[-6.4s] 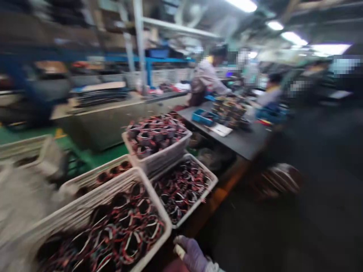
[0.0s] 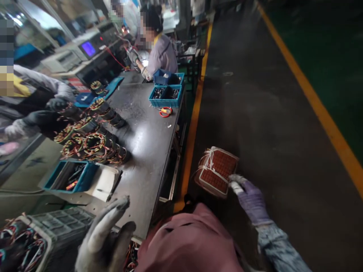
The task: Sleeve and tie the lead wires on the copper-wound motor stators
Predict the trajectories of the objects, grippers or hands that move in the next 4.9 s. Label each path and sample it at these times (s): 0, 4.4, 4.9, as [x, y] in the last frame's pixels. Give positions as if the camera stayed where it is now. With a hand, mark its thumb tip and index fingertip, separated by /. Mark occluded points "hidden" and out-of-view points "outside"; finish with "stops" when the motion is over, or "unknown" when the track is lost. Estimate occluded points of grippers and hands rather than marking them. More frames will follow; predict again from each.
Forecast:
left hand: [129, 219]/[128, 202] [154, 129]/[155, 131] [148, 138]/[148, 140]

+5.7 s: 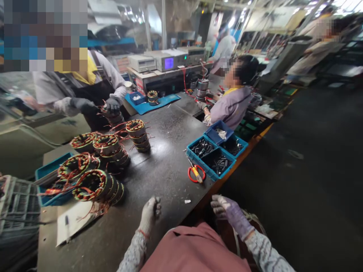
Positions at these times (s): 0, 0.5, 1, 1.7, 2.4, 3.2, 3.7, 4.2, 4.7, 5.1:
stack of stators with white-sleeved leads: [202, 89] [202, 89] [202, 89] [202, 89] [176, 106] [168, 127] [172, 170] [173, 176] stops
left hand: [156, 189]/[159, 196] [159, 167]/[165, 163] [167, 181]/[167, 178] [167, 187]/[167, 184] [159, 188]/[158, 187] [151, 134]/[147, 131] [179, 175]/[176, 166] [186, 180]/[179, 176] stops
right hand: [214, 191]/[213, 195] [198, 190]/[193, 187] [198, 180]/[193, 180] [227, 128]/[225, 126] [176, 119]/[177, 119] [175, 145]/[174, 148] [215, 166]/[212, 165] [209, 163]/[210, 164] [215, 160]/[215, 160] [201, 148]/[201, 148]

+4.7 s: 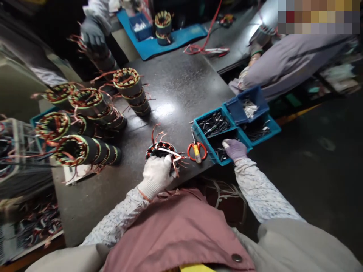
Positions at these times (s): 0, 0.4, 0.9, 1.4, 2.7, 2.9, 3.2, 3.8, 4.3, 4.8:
stack of stators with white-sleeved leads: [162, 157] [161, 143] [156, 149] [142, 183] [176, 147] [180, 152] [181, 153] [170, 142] [166, 145] [166, 146]
right hand: [223, 145]/[222, 144] [209, 127]/[209, 127] [205, 125]/[206, 127] [187, 159]/[187, 156] [213, 123]/[214, 126] [196, 148]/[196, 151] [185, 152]/[184, 152] [185, 156]/[183, 155] [189, 158]/[184, 155] [182, 155]/[181, 161]

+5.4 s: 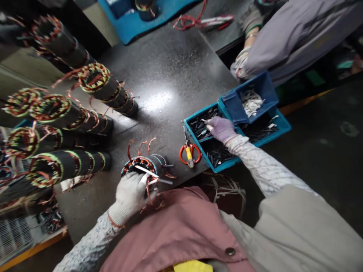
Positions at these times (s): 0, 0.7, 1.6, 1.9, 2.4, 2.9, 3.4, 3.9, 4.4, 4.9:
right hand: [204, 129]/[202, 128] [200, 126]/[202, 126] [171, 167]/[170, 166] [170, 171]/[167, 165] [169, 168]/[167, 168] [195, 163]/[191, 161] [212, 128]/[213, 120] [219, 153]/[219, 151] [215, 164]/[214, 161] [219, 149]/[217, 147]

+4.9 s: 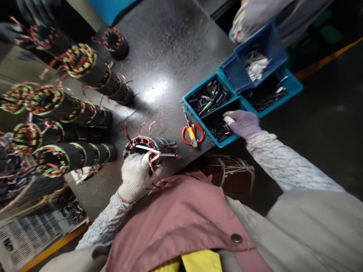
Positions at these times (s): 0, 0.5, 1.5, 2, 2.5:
stack of stators with white-sleeved leads: [143, 151] [147, 148] [137, 159] [131, 166] [135, 164]
left hand: [158, 164]/[153, 154] [159, 164]/[152, 156] [114, 168]/[112, 155] [122, 153]/[126, 152] [134, 152]/[133, 156]
right hand: [222, 121]/[219, 120] [175, 146]/[173, 146] [185, 138]/[182, 131] [155, 163]/[146, 151] [154, 160]/[140, 152]

